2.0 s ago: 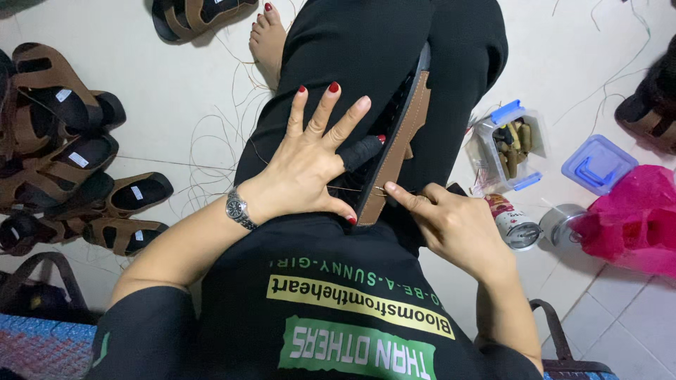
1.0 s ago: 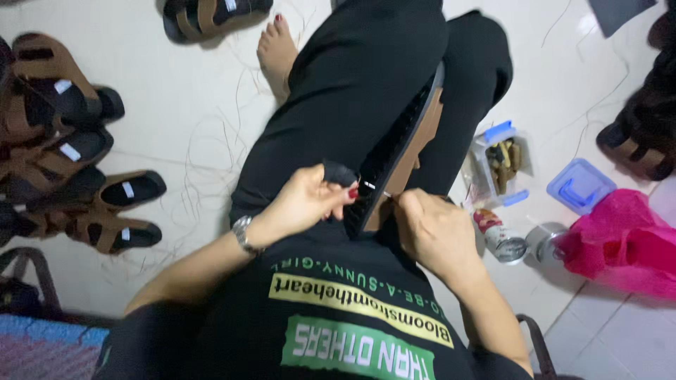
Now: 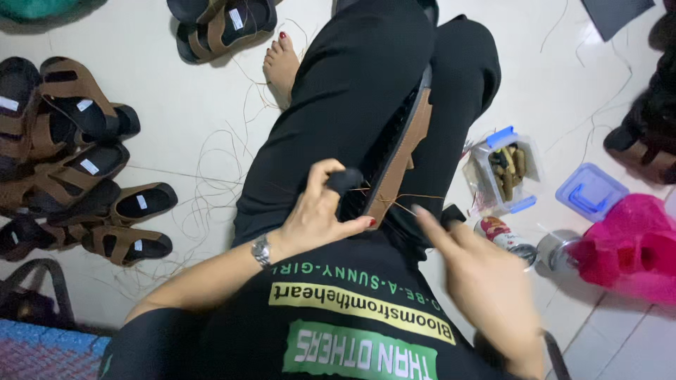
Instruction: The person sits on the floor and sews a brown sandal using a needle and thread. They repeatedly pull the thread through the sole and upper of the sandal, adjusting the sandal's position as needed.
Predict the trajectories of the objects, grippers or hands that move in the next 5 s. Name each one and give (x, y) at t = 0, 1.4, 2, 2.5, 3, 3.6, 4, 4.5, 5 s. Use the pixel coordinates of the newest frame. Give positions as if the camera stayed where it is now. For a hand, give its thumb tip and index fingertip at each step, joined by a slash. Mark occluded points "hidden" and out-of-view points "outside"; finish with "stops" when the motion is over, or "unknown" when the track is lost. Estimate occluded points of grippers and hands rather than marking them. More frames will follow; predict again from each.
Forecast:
stitching awl with wooden handle: (420, 217) (430, 229) (517, 164) (409, 204) (406, 203) (399, 197) (397, 197) (391, 198) (433, 242)
long brown sewing thread: (396, 198) (368, 199) (367, 187) (364, 194) (361, 194) (360, 200) (369, 204) (359, 190) (365, 196)
left hand: (370, 220)/(349, 186) (333, 222)/(343, 214) (252, 176)/(228, 191) (356, 229)/(336, 182) (359, 232)/(361, 166) (345, 214)/(331, 204) (362, 218)/(364, 201) (348, 200)/(349, 188) (362, 226)/(330, 204)
right hand: (444, 249)/(413, 204) (415, 224)/(409, 222) (491, 173)/(504, 155) (420, 215)/(398, 192) (424, 226)/(396, 190) (409, 218)/(389, 197) (402, 208)/(399, 198) (401, 213)/(399, 205) (440, 255)/(446, 224)

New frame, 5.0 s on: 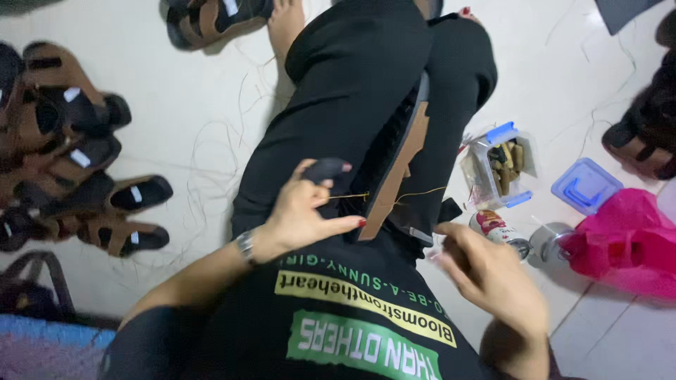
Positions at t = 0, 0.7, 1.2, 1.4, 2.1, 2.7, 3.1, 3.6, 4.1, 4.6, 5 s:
stitching awl with wooden handle: (430, 240) (416, 202) (415, 211) (450, 209) (412, 200) (406, 198) (400, 196) (393, 193) (408, 209) (454, 248) (499, 227)
long brown sewing thread: (361, 195) (378, 188) (366, 189) (387, 194) (358, 189) (358, 191) (354, 193) (360, 187) (361, 192) (362, 189) (402, 206)
left hand: (359, 225)/(326, 203) (352, 195)/(346, 180) (344, 209)/(333, 201) (361, 214)/(351, 224) (308, 158)/(272, 137) (358, 229)/(374, 153) (358, 228)/(342, 173) (350, 203)/(356, 182) (363, 225)/(349, 174) (354, 219)/(340, 152) (362, 218)/(358, 167)
right hand: (438, 253)/(443, 222) (428, 199)/(428, 186) (409, 217)/(411, 192) (430, 217)/(423, 218) (426, 214)/(407, 191) (423, 215)/(394, 187) (398, 210)/(380, 188) (405, 208)/(405, 207) (423, 224)/(405, 202) (428, 255)/(439, 233) (447, 233)/(448, 231)

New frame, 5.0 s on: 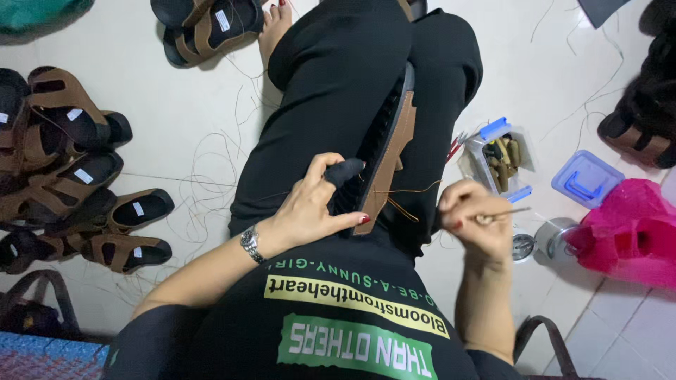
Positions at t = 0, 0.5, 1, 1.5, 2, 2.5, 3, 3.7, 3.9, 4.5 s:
stitching awl with wooden handle: (492, 216) (447, 203) (414, 197) (640, 232) (445, 199) (404, 163) (447, 191) (470, 173) (399, 192) (395, 193)
long brown sewing thread: (396, 201) (394, 191) (379, 186) (360, 175) (384, 183) (350, 200) (349, 178) (349, 183) stops
left hand: (358, 215)/(352, 165) (365, 221)/(355, 165) (351, 185)/(348, 177) (212, 135)/(201, 115) (365, 206)/(362, 197) (347, 220)/(316, 227) (123, 138)/(112, 147) unknown
right hand: (442, 226)/(442, 223) (421, 218)/(425, 217) (433, 197)/(421, 185) (616, 206)/(630, 227) (429, 197)/(424, 204) (380, 146)/(399, 148) (449, 194)/(446, 184) (470, 175)/(463, 169) (417, 205)/(396, 181) (410, 206)/(384, 181)

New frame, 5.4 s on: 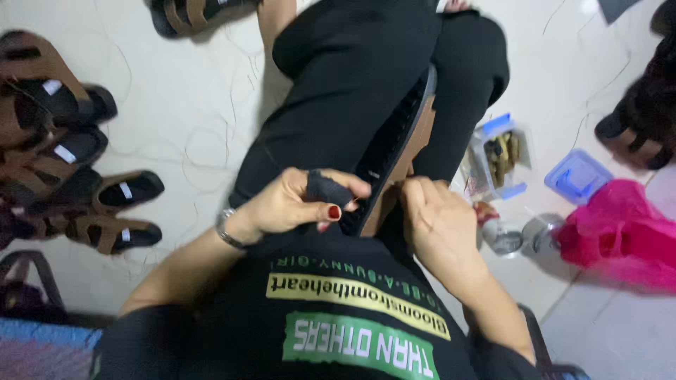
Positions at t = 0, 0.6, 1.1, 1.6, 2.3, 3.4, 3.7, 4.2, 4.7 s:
brown sandal with black sole: (401, 151) (393, 157) (396, 157) (392, 158) (392, 158) (396, 160) (395, 157) (396, 162) (395, 163)
stitching awl with wooden handle: (400, 184) (432, 216) (433, 229) (636, 237) (433, 179) (408, 195) (390, 183) (396, 185) (437, 226)
long brown sewing thread: (357, 198) (365, 183) (393, 192) (371, 179) (368, 191) (362, 184) (358, 181) (361, 179) (367, 181)
left hand: (348, 218)/(354, 208) (361, 216)/(351, 169) (369, 223)/(364, 170) (225, 128)/(213, 126) (350, 220)/(320, 224) (364, 218)/(343, 166) (365, 220)/(360, 154) (356, 194)/(358, 176) (358, 214)/(318, 203)
right hand: (403, 201)/(407, 199) (448, 247)/(437, 216) (432, 227)/(441, 233) (623, 202)/(632, 198) (431, 153)/(430, 164) (429, 219)/(398, 181) (404, 199)/(387, 176) (408, 200)/(409, 201) (415, 228)/(425, 197)

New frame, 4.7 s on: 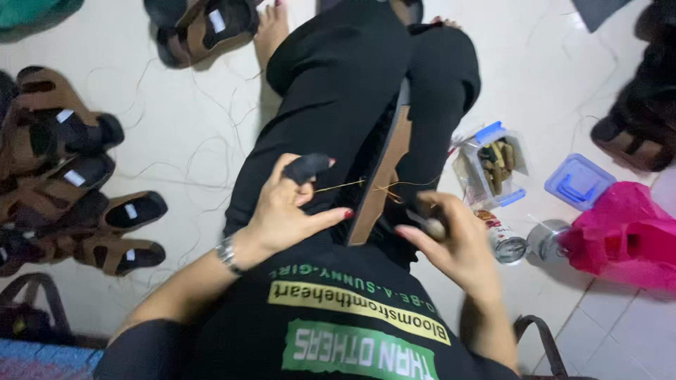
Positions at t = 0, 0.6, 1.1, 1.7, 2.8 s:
stitching awl with wooden handle: (429, 225) (402, 205) (396, 210) (427, 226) (406, 189)
left hand: (351, 216)/(311, 205) (358, 204)/(350, 179) (307, 163)/(293, 156) (340, 223)/(332, 214) (355, 217)/(336, 165)
right hand: (407, 228)/(416, 197) (418, 199)/(408, 186) (417, 196)/(414, 185) (400, 219)/(400, 216) (417, 200)/(394, 177)

